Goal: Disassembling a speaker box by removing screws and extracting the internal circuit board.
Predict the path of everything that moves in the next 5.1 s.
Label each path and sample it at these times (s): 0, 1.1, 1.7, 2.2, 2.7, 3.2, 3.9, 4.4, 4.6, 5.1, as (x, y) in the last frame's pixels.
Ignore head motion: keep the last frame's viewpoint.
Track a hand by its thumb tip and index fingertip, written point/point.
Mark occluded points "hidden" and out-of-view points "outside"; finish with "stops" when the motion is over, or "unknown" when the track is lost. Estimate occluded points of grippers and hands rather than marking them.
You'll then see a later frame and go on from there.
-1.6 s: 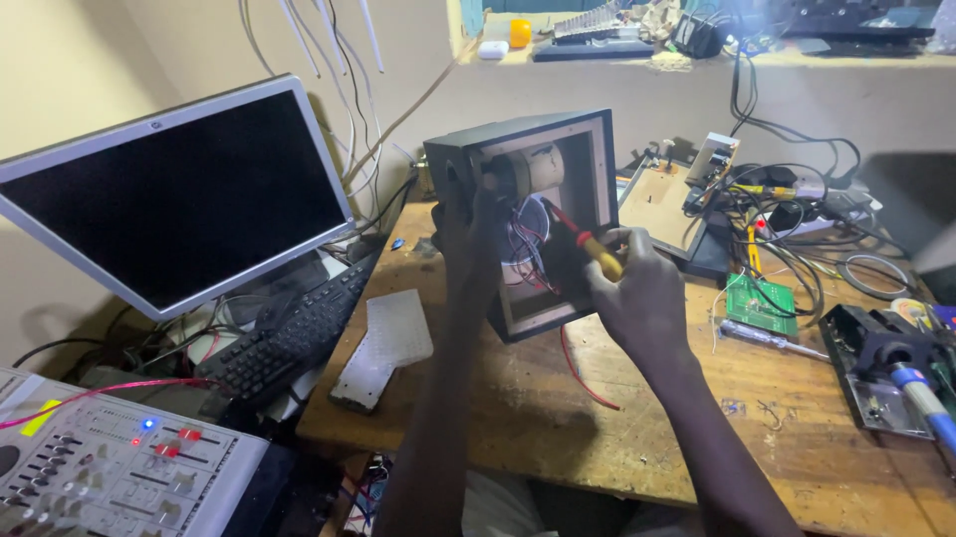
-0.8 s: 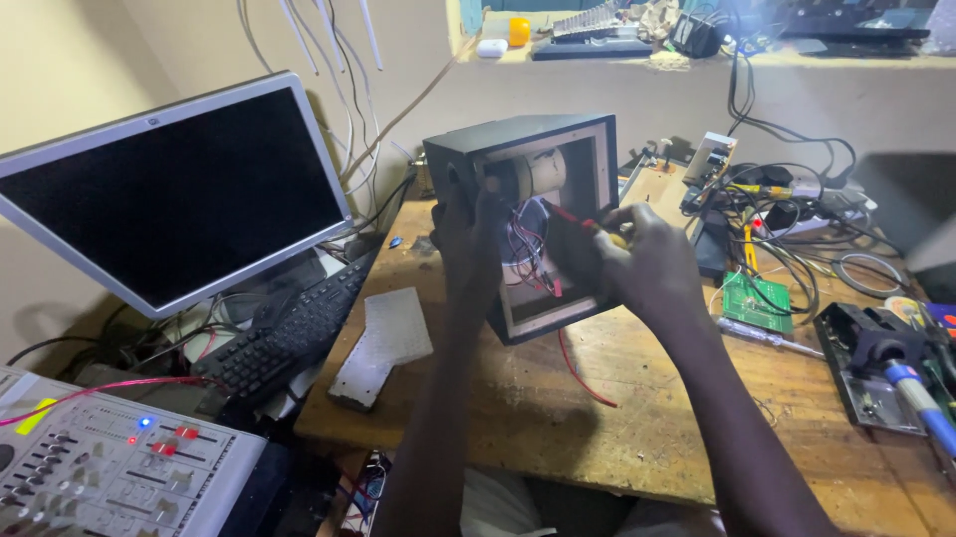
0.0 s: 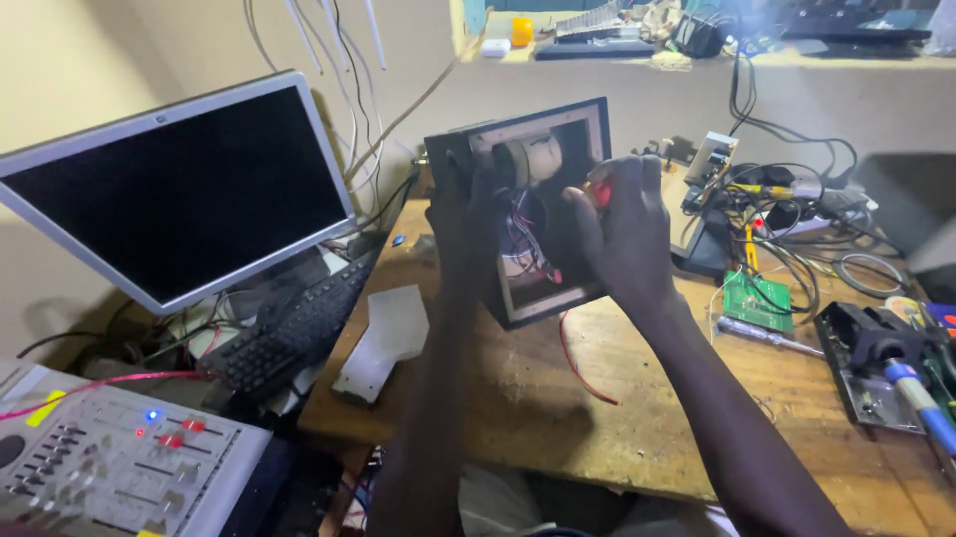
red and yellow screwdriver: (596, 194) (585, 194) (609, 227) (604, 218) (608, 216) (602, 222) (610, 226) (611, 227) (619, 249) (627, 342)
left hand: (484, 162)/(464, 161) (489, 148)/(462, 139) (512, 182)/(500, 172) (499, 168)/(494, 188) (502, 173)/(493, 169) (502, 164)/(495, 188) (498, 162)/(491, 183) (494, 168)/(491, 183) (492, 170)/(488, 183) (503, 185)/(487, 188)
right hand: (573, 193)/(601, 180) (578, 209)/(598, 159) (610, 241)/(628, 229) (592, 227)/(608, 218) (601, 211)/(639, 192) (605, 228)/(635, 195) (615, 230)/(634, 211) (632, 240)/(641, 234) (631, 229)/(638, 207) (535, 252)/(541, 236)

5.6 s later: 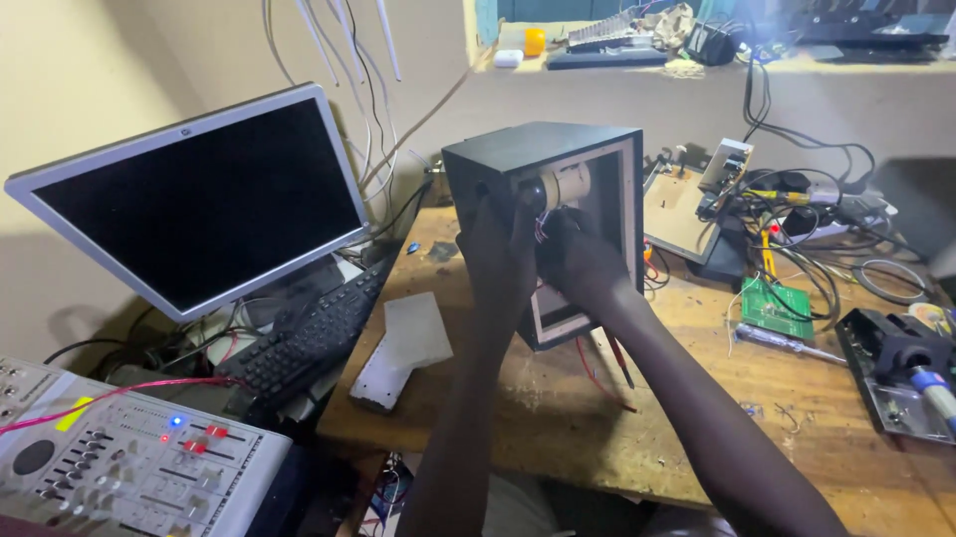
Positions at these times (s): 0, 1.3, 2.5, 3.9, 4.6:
red and yellow screwdriver: (608, 331) (581, 315) (628, 279) (576, 208) (570, 206)
left hand: (532, 184)/(513, 185) (518, 207)/(518, 187) (512, 191)/(524, 177) (514, 149)/(501, 156) (504, 147)/(498, 161)
right hand: (534, 264)/(550, 230) (543, 233)/(549, 255) (636, 202)/(652, 184) (568, 217)/(618, 226) (565, 214)/(612, 222)

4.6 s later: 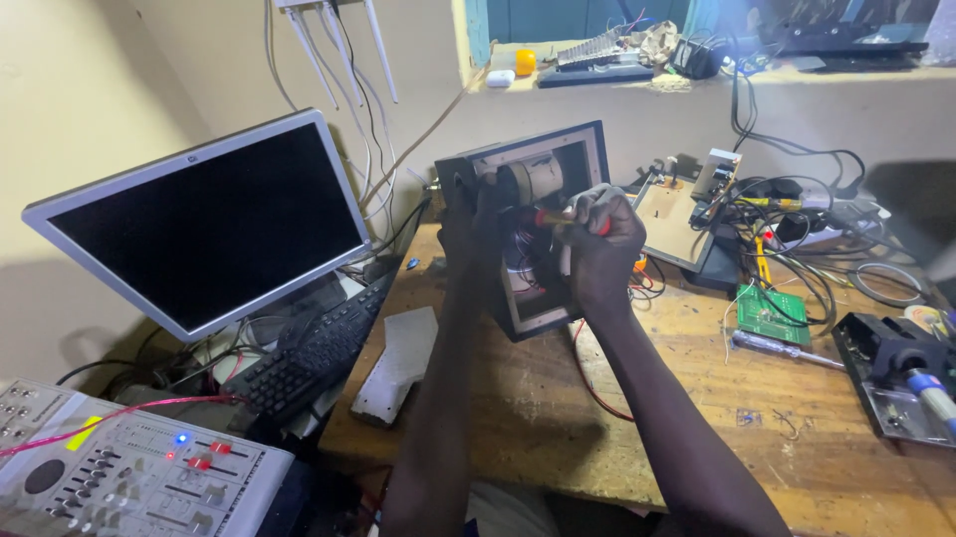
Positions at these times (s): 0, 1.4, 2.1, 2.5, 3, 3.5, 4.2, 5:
black wooden speaker box: (527, 227) (526, 215) (526, 213) (530, 203) (518, 201) (520, 197) (522, 198) (570, 242)
red and yellow screwdriver: (556, 219) (528, 182) (492, 203) (494, 178) (540, 151) (555, 165) (553, 189) (595, 302)
left hand: (490, 165)/(487, 178) (485, 141)/(450, 135) (481, 121)/(444, 112) (477, 120)/(455, 113) (474, 119)/(462, 127) (475, 118)/(466, 126) (490, 123)/(456, 118) (583, 266)/(555, 229)
right hand: (551, 227)/(596, 234) (509, 187)/(532, 170) (488, 212)/(508, 183) (479, 176)/(489, 145) (524, 159)/(544, 133) (548, 171)/(569, 142) (545, 197)/(568, 174) (608, 314)/(606, 309)

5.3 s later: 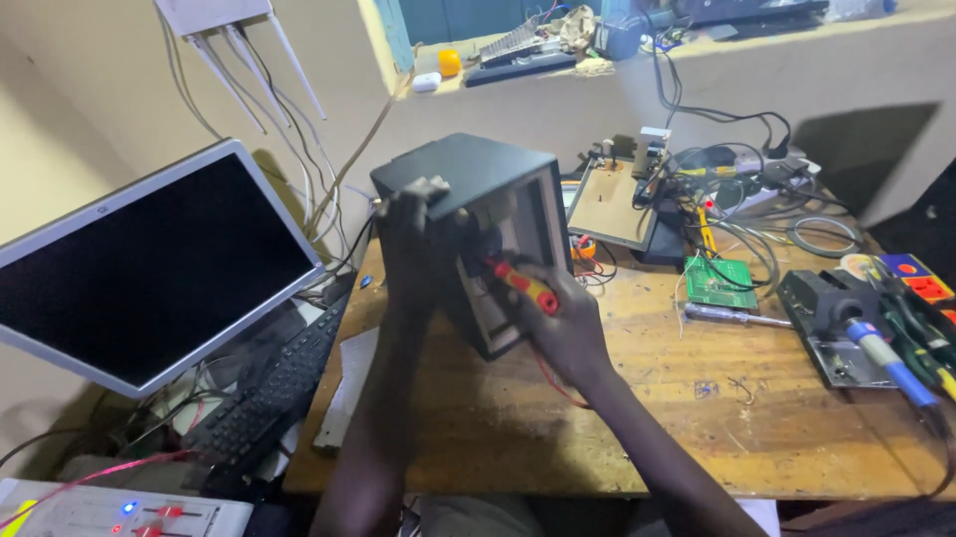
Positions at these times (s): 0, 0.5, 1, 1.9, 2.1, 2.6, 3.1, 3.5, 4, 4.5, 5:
red and yellow screwdriver: (511, 276) (495, 256) (492, 250) (516, 287) (518, 305) (518, 303) stops
left hand: (471, 214)/(445, 192) (422, 167)/(412, 157) (417, 160)/(408, 155) (493, 274)/(475, 230) (502, 269)/(482, 236) (501, 268)/(475, 234) (505, 270)/(476, 233) (508, 271)/(478, 236) stops
right hand: (510, 296)/(520, 274) (488, 271)/(494, 249) (486, 267)/(493, 248) (514, 300)/(516, 294) (520, 331)/(518, 326) (521, 305)/(524, 304) (548, 302)/(562, 305) (521, 324)/(545, 306) (517, 318)/(532, 318) (533, 319)/(551, 305) (521, 306)/(555, 294)

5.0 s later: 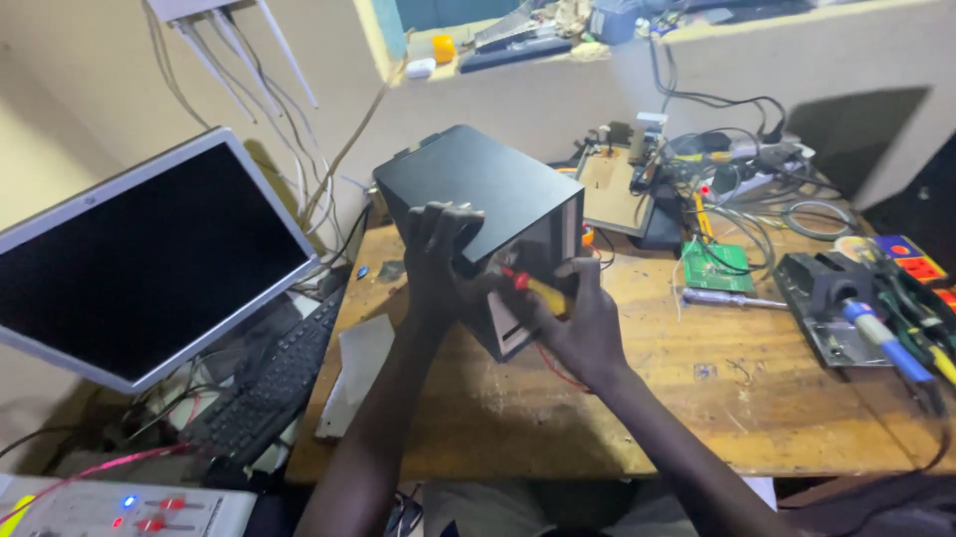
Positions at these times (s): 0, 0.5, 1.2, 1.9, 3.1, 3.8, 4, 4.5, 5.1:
red and yellow screwdriver: (527, 283) (528, 278) (533, 282) (567, 297) (505, 283) (514, 314) (508, 315) (506, 321) (511, 312)
left hand: (514, 258)/(481, 218) (514, 267)/(484, 219) (513, 268)/(481, 222) (489, 259)/(465, 218) (441, 183)/(426, 159) (501, 262)/(474, 216) stops
right hand: (525, 289)/(558, 277) (554, 282)/(562, 276) (556, 287)/(567, 272) (581, 314)/(584, 296) (491, 292)/(502, 278) (523, 317)/(512, 305) (504, 341)/(513, 324) (504, 319)/(500, 306) (508, 328)/(518, 325)

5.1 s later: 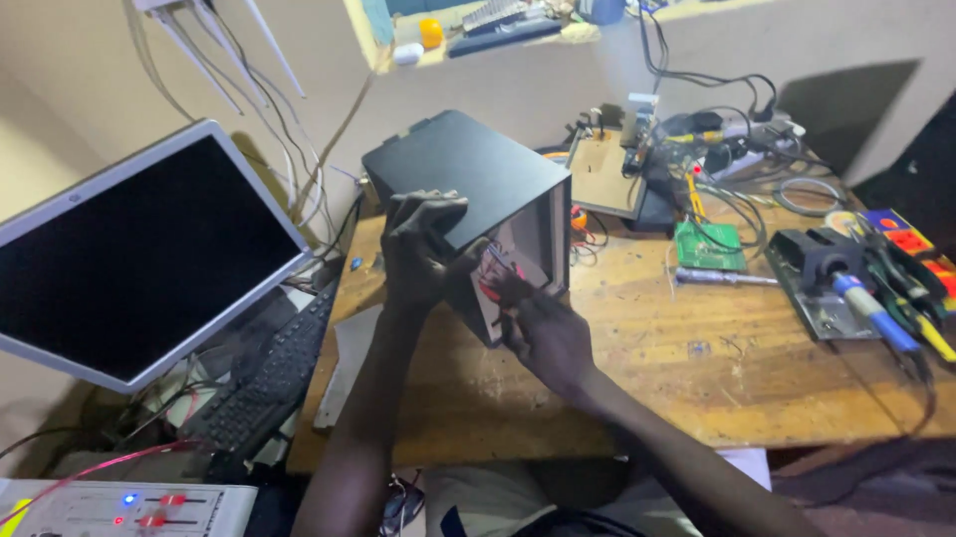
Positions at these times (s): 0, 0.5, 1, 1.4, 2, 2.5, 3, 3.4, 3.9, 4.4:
red and yellow screwdriver: (505, 300) (502, 308) (498, 316) (505, 307) (511, 306) (516, 310) (517, 307) (541, 290) (546, 301) (537, 288)
right hand: (502, 316)/(512, 313) (495, 317)/(493, 298) (501, 312)/(498, 311) (497, 315)/(517, 299) (492, 315)/(518, 296) (496, 323)/(519, 293) (502, 321)/(522, 293) (516, 311)/(532, 301) (522, 316)/(530, 317) (517, 293)/(532, 289)

